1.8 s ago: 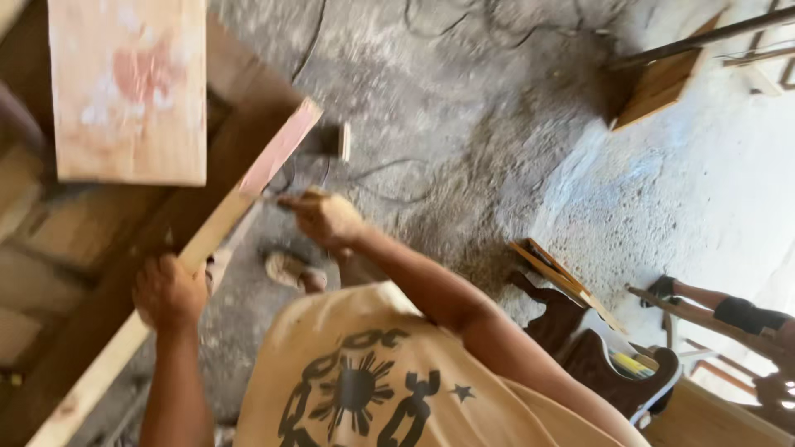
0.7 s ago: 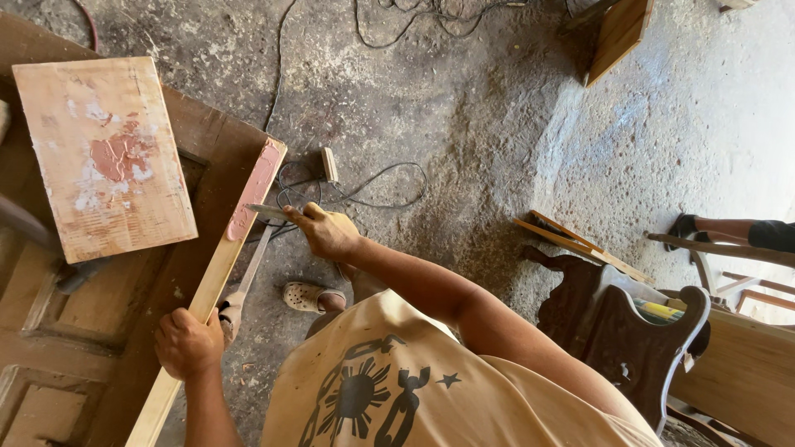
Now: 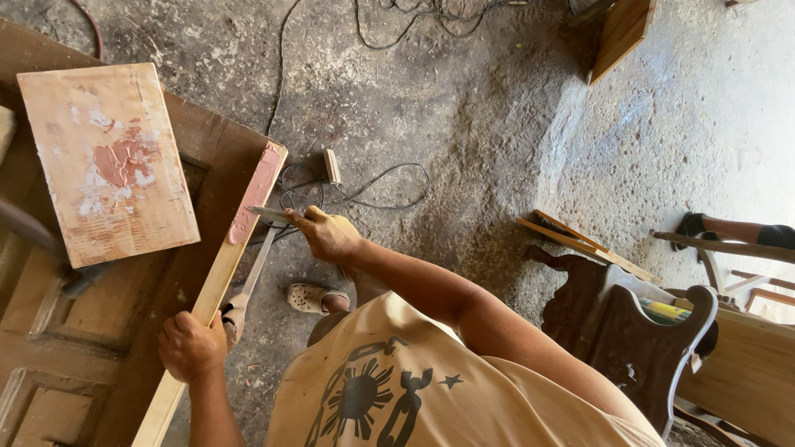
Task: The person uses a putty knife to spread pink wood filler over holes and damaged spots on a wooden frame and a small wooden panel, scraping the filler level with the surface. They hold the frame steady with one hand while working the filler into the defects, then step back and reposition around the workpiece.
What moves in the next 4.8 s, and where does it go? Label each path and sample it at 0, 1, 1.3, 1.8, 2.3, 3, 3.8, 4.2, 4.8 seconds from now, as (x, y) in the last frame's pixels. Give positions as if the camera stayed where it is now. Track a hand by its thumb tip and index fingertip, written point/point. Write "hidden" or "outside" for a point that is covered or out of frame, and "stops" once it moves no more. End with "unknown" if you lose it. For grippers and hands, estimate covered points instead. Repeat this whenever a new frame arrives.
putty knife with dark handle: (278, 215) (276, 212) (277, 212) (278, 212) (278, 213) (278, 213) (282, 216) (282, 215) (305, 201)
left hand: (218, 315)/(191, 326) (217, 313)/(189, 320) (217, 313)/(189, 320) (214, 312)/(188, 320) (216, 312)/(191, 322) (216, 313)/(190, 321) (220, 314)/(194, 323) (218, 311)/(193, 319) (218, 300)/(186, 300)
right hand: (307, 232)/(287, 210) (306, 231)/(286, 207) (306, 230)/(287, 206) (305, 229)/(286, 206) (307, 230)/(288, 206) (307, 229)/(288, 207) (308, 232)/(291, 211) (307, 229)/(290, 208) (323, 217)/(315, 214)

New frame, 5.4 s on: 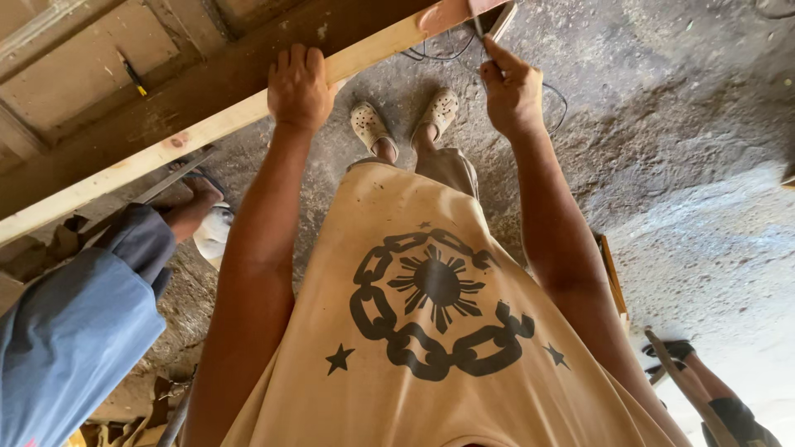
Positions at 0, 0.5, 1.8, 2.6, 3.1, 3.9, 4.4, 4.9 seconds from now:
putty knife with dark handle: (478, 25) (427, 66) (413, 63) (423, 62) (400, 60) (395, 67) (412, 70) (409, 51)
left hand: (334, 82)/(315, 64) (333, 80)/(317, 63) (337, 76)/(319, 55) (326, 68)/(315, 54) (335, 73)/(317, 48) stops
right hand: (488, 64)/(487, 37) (439, 98)/(436, 70) (423, 96)/(417, 64) (448, 90)/(437, 65) (414, 97)/(408, 66) (415, 93)/(405, 66) (427, 106)/(417, 75) (420, 86)/(413, 56)

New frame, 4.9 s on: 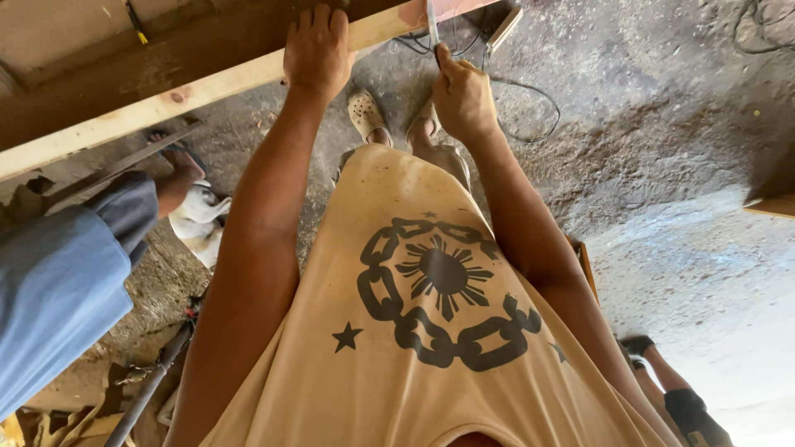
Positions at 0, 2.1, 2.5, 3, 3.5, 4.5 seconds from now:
putty knife with dark handle: (435, 37) (403, 64) (584, 30) (585, 35) (571, 34) (544, 34)
left hand: (353, 48)/(340, 23) (349, 46)/(339, 19) (350, 55)/(335, 33) (336, 56)/(322, 32) (323, 60)/(307, 40) (313, 78)/(294, 59)
right hand: (442, 75)/(438, 43) (417, 82)/(409, 60) (573, 53)/(575, 27) (587, 33)/(589, 5) (606, 1)/(596, 32) (548, 43)/(544, 17)

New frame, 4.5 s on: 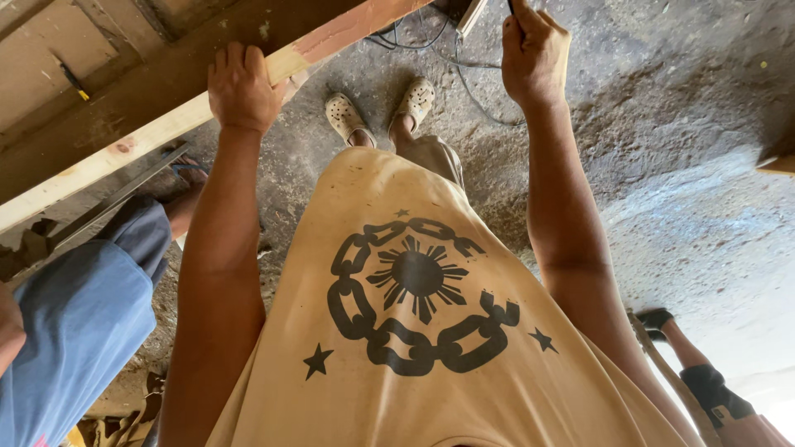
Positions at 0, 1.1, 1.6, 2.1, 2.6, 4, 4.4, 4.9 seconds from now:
putty knife with dark handle: (512, 6) hidden outside (430, 6) (167, 27) (459, 268) (350, 297) (258, 250)
left hand: (281, 82)/(256, 65) (268, 81)/(243, 63) (255, 69)/(234, 39) (247, 66)/(226, 36) (169, 93)/(160, 85) (449, 266)/(456, 261) (359, 291)/(361, 284) (347, 249)/(349, 244)
right hand: (517, 15)/outside outside (516, 17)/(502, 2) (448, 41)/(436, 15) (197, 49)/(199, 51) outside (297, 408)/(290, 403) (274, 235)/(279, 236)

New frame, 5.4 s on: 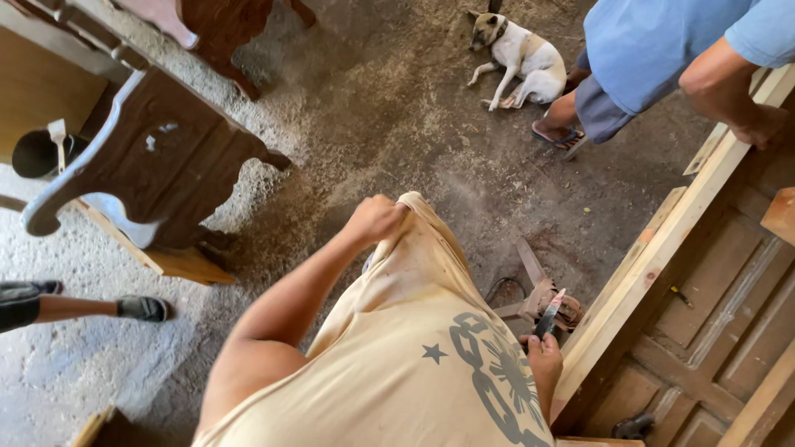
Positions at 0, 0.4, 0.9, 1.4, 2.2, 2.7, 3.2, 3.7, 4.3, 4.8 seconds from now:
putty knife with dark handle: (547, 319) (556, 301) (545, 288) (575, 345) (642, 415) outside outside outside outside (598, 424)
filler-stained rectangular wooden panel: (599, 442) (599, 442) (599, 442) (599, 442) (599, 442) (599, 442) (599, 442) outside outside (670, 435)
left hand: (410, 212)/(405, 220) (515, 349)/(522, 341) (523, 254)/(539, 250) (552, 293)/(554, 293) (539, 254)/(547, 250) (615, 267)/(622, 273) (580, 399)/(574, 386) (565, 410)/(562, 404) (579, 407)/(585, 408) (629, 340)/(640, 356)
right hand: (533, 334)/(530, 330) (549, 320)/(546, 316) (532, 304)/(529, 304) (558, 353)/(555, 348) (623, 416)/(618, 413) outside/(536, 446) outside outside outside (574, 418)/(571, 417)

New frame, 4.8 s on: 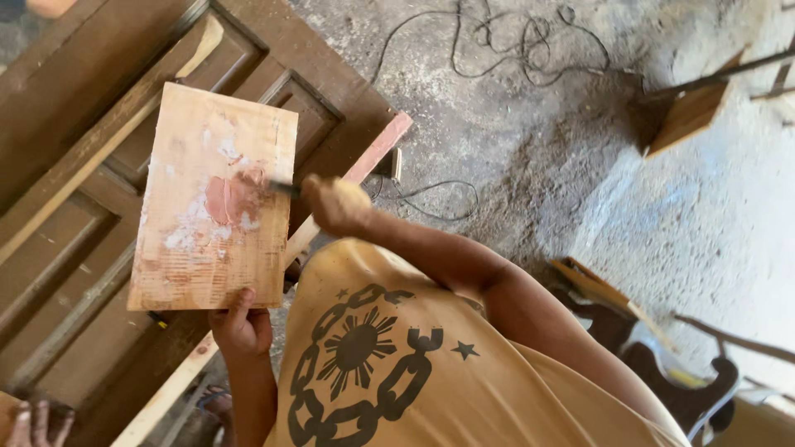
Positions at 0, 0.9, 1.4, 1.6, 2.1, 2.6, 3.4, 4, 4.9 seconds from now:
putty knife with dark handle: (281, 187) (281, 215) (349, 168) (355, 134) (297, 183) (297, 179) (315, 184) (270, 189) (259, 198)
filler-stained rectangular wooden panel: (217, 199) (266, 199) (266, 179) (246, 197) (230, 217) (227, 226) (191, 249) (145, 281) (142, 282)
left hand: (246, 292)/(227, 267) (250, 279)/(237, 247) (273, 273)/(269, 256) (270, 268)/(272, 264) (273, 274)/(272, 263) (276, 276)/(274, 263) (247, 279)/(245, 263) (213, 289)/(202, 266) (205, 293)/(199, 270)
right hand: (308, 196)/(308, 193) (325, 207)/(327, 208) (366, 189)/(356, 177) (376, 152)/(367, 126) (329, 199)/(308, 174) (332, 185)/(314, 166) (339, 184)/(319, 177) (297, 204)/(281, 183) (296, 210)/(270, 198)

